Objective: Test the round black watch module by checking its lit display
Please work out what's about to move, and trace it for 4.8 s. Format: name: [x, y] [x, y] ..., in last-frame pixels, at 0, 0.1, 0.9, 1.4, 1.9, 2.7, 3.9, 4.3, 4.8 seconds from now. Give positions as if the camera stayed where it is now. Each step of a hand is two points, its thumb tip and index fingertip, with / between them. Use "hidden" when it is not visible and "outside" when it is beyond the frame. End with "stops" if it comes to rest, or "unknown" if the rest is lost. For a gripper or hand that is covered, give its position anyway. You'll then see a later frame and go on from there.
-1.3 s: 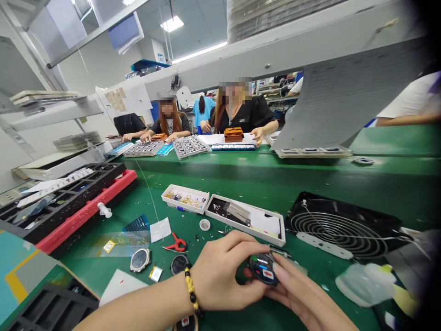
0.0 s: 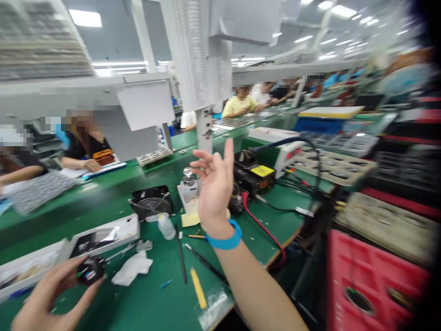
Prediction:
right hand: [223, 154]/[235, 140] [215, 159]/[228, 143] [113, 245]/[109, 243] [105, 257]/[108, 251] [108, 257]/[113, 248] [110, 261]/[114, 252] unknown

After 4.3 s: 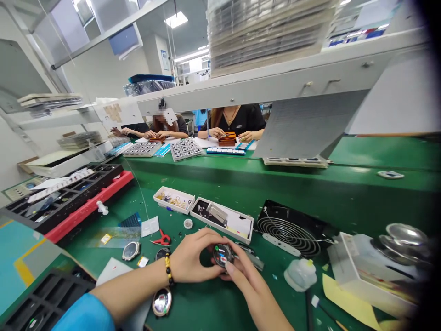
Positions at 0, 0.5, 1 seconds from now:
right hand: [229, 257]/[223, 240] [220, 252]/[216, 241] [227, 253]/[226, 245]

